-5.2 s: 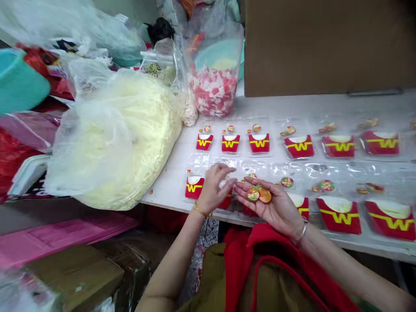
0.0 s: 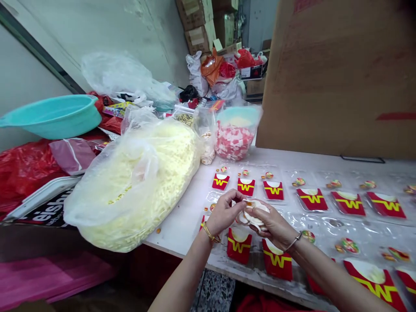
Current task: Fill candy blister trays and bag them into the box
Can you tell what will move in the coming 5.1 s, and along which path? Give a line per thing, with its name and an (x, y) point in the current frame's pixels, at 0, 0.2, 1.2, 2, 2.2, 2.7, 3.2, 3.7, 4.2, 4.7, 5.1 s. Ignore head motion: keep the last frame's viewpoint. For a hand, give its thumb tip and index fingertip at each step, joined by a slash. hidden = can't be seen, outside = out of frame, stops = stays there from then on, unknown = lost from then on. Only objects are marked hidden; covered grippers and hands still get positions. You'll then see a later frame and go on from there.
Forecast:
handful of fried-egg candies: (255, 214) (259, 217) (270, 191) (280, 188) (282, 190) (285, 190) (287, 193) (298, 195) (306, 196) (328, 201) (338, 198)
fried-egg candy: hidden hidden hidden (269, 174) (245, 160) stops
fried-egg candy: hidden hidden hidden hidden hidden hidden (279, 180) (262, 161) (266, 162) stops
fried-egg candy: hidden hidden hidden hidden hidden hidden hidden hidden (296, 185) (295, 178) (294, 174)
left hand: (246, 202)/(246, 202) (250, 213)/(254, 210) (221, 160)/(221, 159) (266, 175)/(263, 176) (248, 163)/(244, 161) (242, 162)/(246, 162) (285, 181)/(279, 183) (263, 162)/(263, 161) (305, 181)/(298, 184) (293, 163)/(295, 165) (293, 172)/(298, 170)
right hand: (245, 206)/(245, 205) (249, 210)/(249, 212) (269, 181)/(269, 186) (280, 180)/(277, 184) (282, 182)/(281, 185) (285, 182)/(282, 185) (286, 185)/(284, 186) (295, 187)/(293, 188) (304, 188)/(302, 189) (327, 193)/(325, 193) (342, 192)/(340, 193)

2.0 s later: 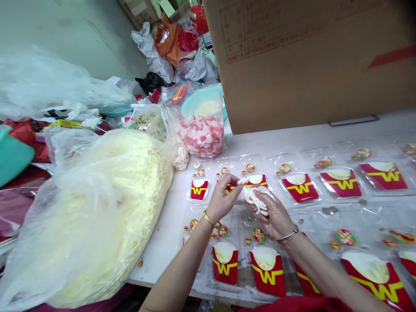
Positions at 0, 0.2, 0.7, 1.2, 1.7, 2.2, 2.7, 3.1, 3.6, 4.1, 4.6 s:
handful of fried-egg candies: (257, 198) (261, 199) (265, 199) (267, 203) (280, 202) (290, 202) (317, 201) (329, 195) (341, 200) (389, 225) outside
fried-egg candy: (243, 181) (216, 163) (218, 161) stops
fried-egg candy: hidden hidden hidden (256, 186) (240, 156) (244, 155) stops
fried-egg candy: hidden hidden hidden hidden hidden (278, 185) (277, 173) (277, 165) (277, 157) (274, 153) (274, 153)
fried-egg candy: hidden hidden hidden hidden hidden hidden hidden hidden hidden (412, 204) (337, 142)
left hand: (240, 184)/(237, 184) (220, 167)/(216, 164) (217, 162)/(222, 161) (262, 189)/(257, 190) (241, 157)/(240, 155) (287, 184)/(280, 186) (273, 154)/(276, 155) (275, 163)/(281, 158) (278, 162)/(281, 162) (372, 206)/(355, 204) (324, 148)/(319, 144)
right hand: (255, 190)/(255, 191) (260, 190)/(260, 190) (262, 189)/(262, 190) (264, 193)/(263, 192) (276, 193)/(274, 191) (286, 193)/(284, 191) (315, 192)/(313, 189) (333, 187)/(331, 186) (346, 192)/(339, 187) (399, 210)/(374, 204) outside

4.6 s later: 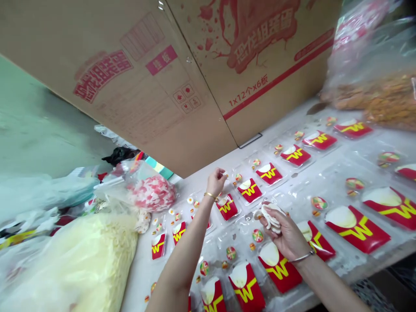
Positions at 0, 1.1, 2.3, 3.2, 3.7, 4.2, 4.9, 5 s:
handful of fried-egg candies: (270, 218) (269, 192) (288, 181) (297, 174) (306, 172) (307, 173) (316, 165) (320, 165)
fried-egg candy: hidden (258, 190) (245, 157) hidden hidden hidden (247, 154) (247, 154)
left hand: (227, 177)/(225, 174) (258, 184)/(256, 187) (245, 156)/(245, 153) (264, 141)/(267, 143) (263, 148)/(271, 147) (265, 147)/(274, 148) (304, 155)/(299, 155) (304, 147)/(297, 149)
right hand: (266, 208)/(266, 207) (264, 186)/(264, 184) (283, 172)/(285, 174) (297, 164)/(295, 166) (303, 162)/(301, 162) (303, 165)/(299, 165) (313, 157)/(310, 154) (316, 155)/(313, 153)

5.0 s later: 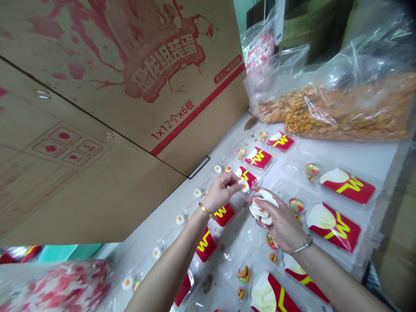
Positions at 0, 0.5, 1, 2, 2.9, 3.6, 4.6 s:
handful of fried-egg candies: (263, 208) (278, 209) (283, 199) (319, 200) (345, 219) (319, 254) (322, 273)
fried-egg candy: (244, 185) (230, 151) (234, 150) stops
fried-egg candy: hidden hidden (283, 183) (257, 133) stops
fried-egg candy: hidden hidden hidden (314, 186) (294, 162) stops
left hand: (244, 185)/(240, 185) (230, 151)/(229, 150) (287, 185)/(280, 185) (309, 172)/(302, 171) (328, 179)/(324, 174) (314, 220)/(303, 222) (280, 198)/(279, 198)
right hand: (256, 198)/(255, 190) (269, 198)/(266, 187) (278, 191)/(280, 174) (326, 180)/(316, 172) (356, 193)/(330, 180) (321, 221)/(299, 207) (315, 247)/(301, 219)

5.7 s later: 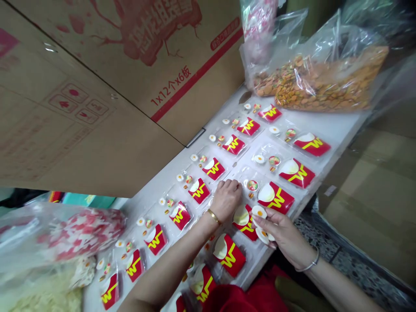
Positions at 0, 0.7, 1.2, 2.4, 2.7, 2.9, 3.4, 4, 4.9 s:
handful of fried-egg candies: (262, 224) (242, 256) (231, 275) (198, 293) (199, 294) (195, 299) outside outside outside
fried-egg candy: hidden hidden (228, 252) (202, 234) stops
fried-egg candy: hidden hidden hidden (172, 271) (181, 262) stops
left hand: (241, 193)/(244, 188) (214, 209)/(212, 207) (223, 253)/(222, 248) (168, 275)/(169, 266) (176, 266)/(177, 262) (178, 289)/(178, 272) outside/(139, 308) outside/(158, 307) outside
right hand: (255, 215)/(251, 219) (234, 251)/(234, 237) (218, 265)/(224, 233) (186, 286)/(194, 267) (190, 279)/(192, 268) (187, 281)/(188, 269) outside/(167, 302) (160, 303)/(156, 306) outside

